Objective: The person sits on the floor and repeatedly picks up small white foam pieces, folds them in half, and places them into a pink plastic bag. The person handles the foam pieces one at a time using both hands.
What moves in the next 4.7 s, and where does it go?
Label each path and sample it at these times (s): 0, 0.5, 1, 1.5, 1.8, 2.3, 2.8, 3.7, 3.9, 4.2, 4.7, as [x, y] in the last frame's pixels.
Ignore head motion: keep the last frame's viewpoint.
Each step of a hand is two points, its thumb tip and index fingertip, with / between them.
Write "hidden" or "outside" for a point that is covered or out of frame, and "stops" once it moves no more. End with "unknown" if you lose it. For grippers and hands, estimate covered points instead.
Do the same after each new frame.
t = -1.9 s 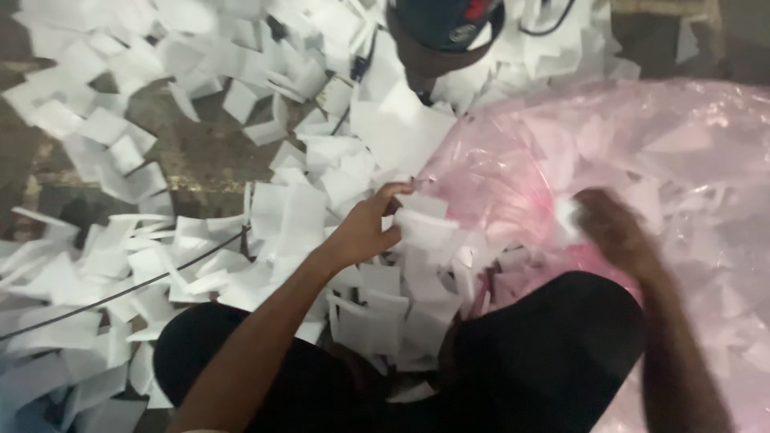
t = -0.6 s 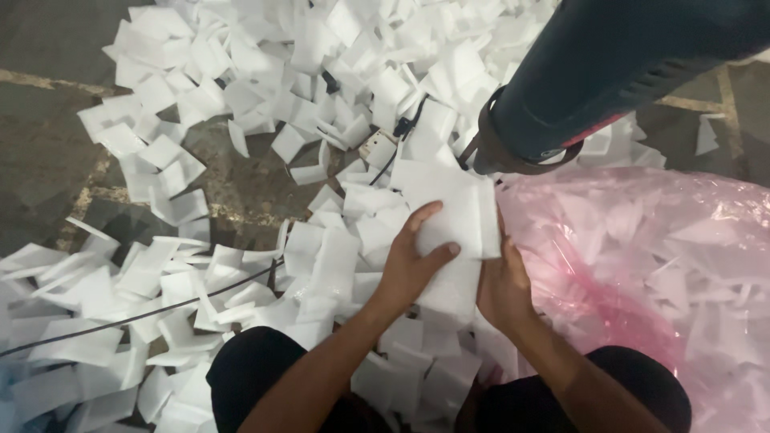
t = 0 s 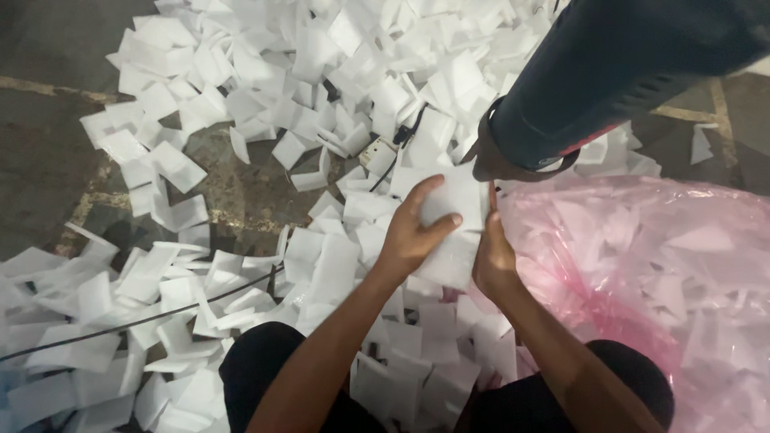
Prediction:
folded white foam sheet: [451, 229] [445, 254] [435, 268] [439, 247] [451, 195] [450, 212] [458, 258] [495, 257] [495, 227] [488, 228] [464, 273]
small white foam triangle: [484, 207] [482, 222] [480, 237] [478, 253] [488, 206] hidden hidden hidden hidden hidden hidden
left hand: [460, 218]/[441, 177] [447, 279]/[435, 225] [442, 264]/[416, 209] [443, 236]/[423, 199] [453, 181]/[427, 153] [455, 201]/[434, 172] [436, 273]/[430, 240] [458, 234]/[464, 206] [463, 199]/[468, 174] [458, 194]/[467, 176] [436, 242]/[440, 229]
right hand: [498, 212]/[484, 188] [457, 300]/[491, 237] [466, 280]/[474, 233] [485, 248]/[463, 227] [498, 195]/[474, 199] [478, 226]/[488, 188] [485, 262]/[488, 227] [508, 244]/[509, 226] [513, 216]/[517, 198] [501, 215]/[502, 200] [483, 258]/[477, 238]

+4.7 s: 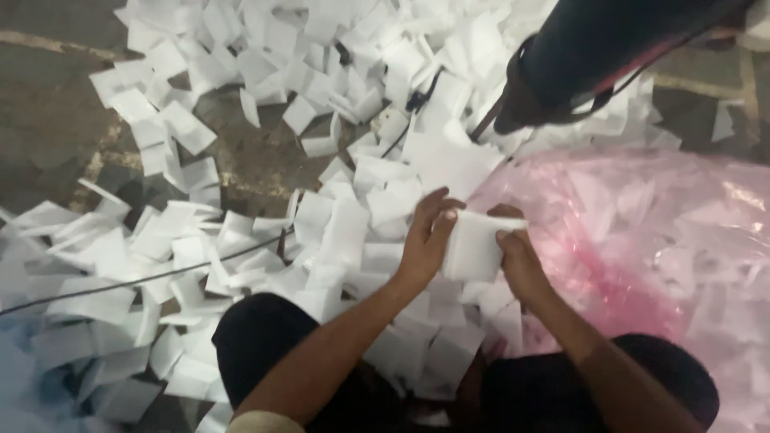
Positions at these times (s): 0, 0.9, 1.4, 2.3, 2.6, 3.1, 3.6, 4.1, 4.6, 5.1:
folded white foam sheet: hidden [438, 237] [465, 227] [462, 231] [463, 238] [468, 177] [463, 216] [467, 226] [463, 220] [467, 141]
small white foam triangle: hidden hidden [585, 299] [496, 224] [500, 218] [505, 161] [503, 182] [501, 205] [498, 229] [504, 158]
left hand: [452, 213]/[457, 200] [450, 283]/[444, 244] [460, 244]/[450, 202] [470, 259]/[442, 199] [472, 244]/[454, 193] [478, 160]/[461, 125] [472, 245]/[449, 181] [471, 255]/[445, 180] [467, 207]/[445, 161] [471, 127]/[445, 92]
right hand: [498, 231]/[493, 211] [561, 298]/[565, 283] [628, 291]/[634, 273] [502, 257]/[498, 215] [515, 235]/[496, 203] [521, 158]/[488, 149] [492, 235]/[499, 192] [485, 257]/[506, 209] [508, 223]/[483, 202] [521, 137]/[485, 153]

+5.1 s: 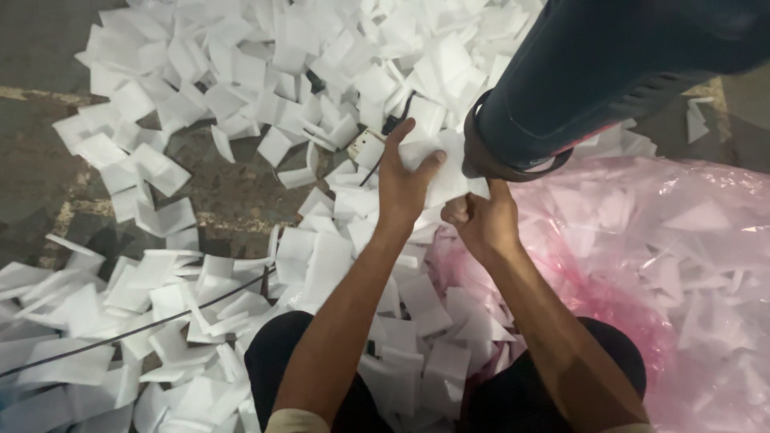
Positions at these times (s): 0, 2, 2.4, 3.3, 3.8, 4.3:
folded white foam sheet: hidden [461, 305] [449, 278] [443, 251] [444, 216] [448, 270]
small white foam triangle: hidden [556, 302] [528, 269] [478, 224] [475, 195] hidden
left hand: [440, 156]/[412, 123] [440, 303]/[436, 288] [428, 265]/[432, 239] [449, 253]/[433, 214] [449, 203]/[432, 171] [455, 305]/[438, 249]
right hand: [491, 161]/[458, 179] [556, 311]/[552, 292] [546, 310]/[541, 238] [492, 246]/[470, 220] [488, 195]/[465, 183] [463, 306]/[487, 246]

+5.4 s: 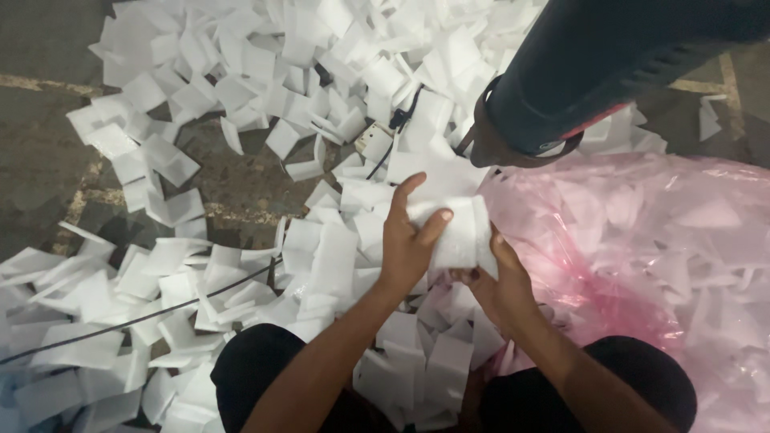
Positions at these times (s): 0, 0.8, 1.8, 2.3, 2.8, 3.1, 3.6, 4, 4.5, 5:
folded white foam sheet: [446, 233] [451, 205] hidden hidden hidden hidden hidden hidden hidden hidden
folded white foam sheet: hidden hidden hidden hidden [454, 242] [452, 247] [448, 255] [453, 234] [444, 216] [451, 247]
small white foam triangle: hidden hidden hidden hidden [573, 239] [512, 239] [481, 234] [488, 202] [475, 183] [478, 185]
left hand: [446, 213]/[425, 177] [452, 188]/[431, 153] [410, 253]/[411, 235] [394, 264]/[394, 263] [434, 232]/[435, 202] [424, 233]/[433, 223] [455, 270]/[430, 224] [454, 223]/[441, 191] [448, 198]/[432, 165] [458, 283]/[444, 226]
right hand: [498, 233]/[471, 214] [477, 225]/[481, 187] [580, 303]/[588, 284] [473, 312]/[454, 289] [592, 257]/[585, 220] [523, 261]/[527, 219] [490, 258]/[482, 219] [504, 221]/[482, 197] [486, 197]/[475, 171] [465, 294]/[491, 230]

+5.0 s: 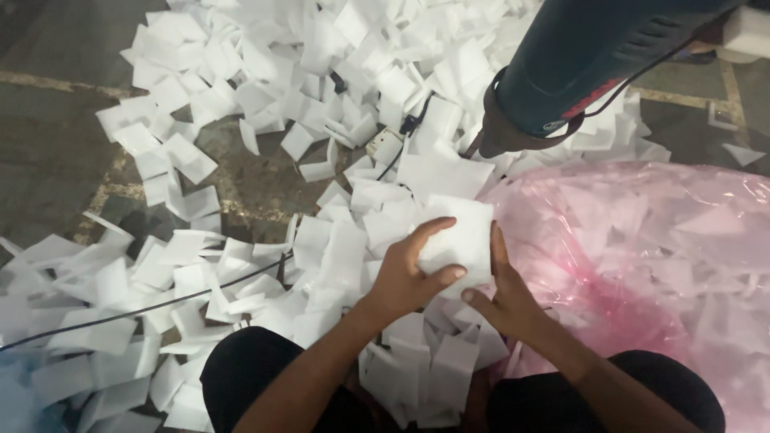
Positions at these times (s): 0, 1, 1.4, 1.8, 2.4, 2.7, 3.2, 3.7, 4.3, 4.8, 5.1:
folded white foam sheet: [457, 238] [450, 170] [456, 191] [454, 238] hidden hidden hidden hidden hidden hidden hidden
folded white foam sheet: hidden hidden hidden hidden hidden hidden [467, 296] [459, 259] [451, 250] [453, 193] [450, 224]
small white foam triangle: hidden hidden hidden hidden hidden hidden [496, 299] [505, 244] [485, 223] [486, 178] [484, 201]
left hand: [463, 270]/[451, 217] [456, 150]/[436, 128] [463, 169]/[442, 142] [459, 227]/[444, 192] [426, 298]/[428, 284] [433, 350]/[428, 342] [458, 320]/[447, 296] [433, 257]/[447, 235] [454, 243]/[445, 209] [454, 173]/[445, 152] [459, 215]/[445, 179]
right hand: [469, 285]/[495, 224] [503, 171]/[471, 183] [487, 208]/[487, 185] [474, 260]/[492, 211] [600, 242]/[582, 239] [488, 336]/[472, 320] [517, 300]/[511, 298] [512, 261]/[519, 221] [502, 246]/[467, 242] [505, 175]/[474, 166] [493, 215]/[480, 191]

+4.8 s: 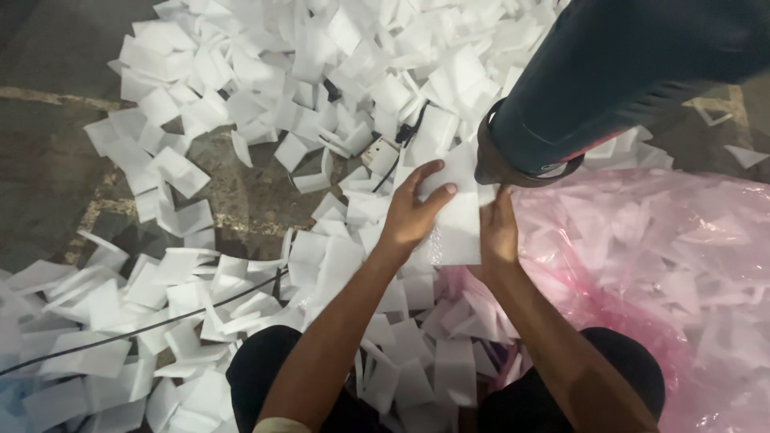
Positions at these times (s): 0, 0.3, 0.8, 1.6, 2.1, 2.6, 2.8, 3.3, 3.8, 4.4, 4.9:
folded white foam sheet: [452, 209] [450, 243] [458, 263] [449, 233] [445, 175] [450, 250] [468, 252] hidden hidden hidden hidden
small white foam triangle: [486, 192] [485, 218] [485, 226] [485, 239] [480, 194] hidden hidden hidden hidden hidden hidden
folded white foam sheet: hidden hidden hidden hidden hidden hidden hidden hidden [429, 278] [437, 262] [449, 273]
small white foam triangle: hidden hidden hidden hidden hidden hidden hidden hidden hidden [501, 253] [484, 244]
left hand: [452, 190]/[443, 167] [458, 236]/[443, 197] [467, 303]/[446, 234] [452, 219]/[434, 190] [449, 158]/[429, 135] [455, 242]/[437, 207] [441, 256]/[431, 227] [372, 292]/[373, 288] [401, 282]/[401, 263] [411, 251]/[427, 235] [454, 271]/[438, 233]
right hand: [506, 191]/[474, 180] [494, 233]/[480, 206] [469, 307]/[506, 245] [500, 234]/[474, 220] [496, 181]/[470, 182] [472, 266]/[487, 221] [510, 249]/[508, 223] [525, 272]/[521, 258] [471, 296]/[481, 276] [511, 264]/[514, 232] [499, 268]/[492, 228]

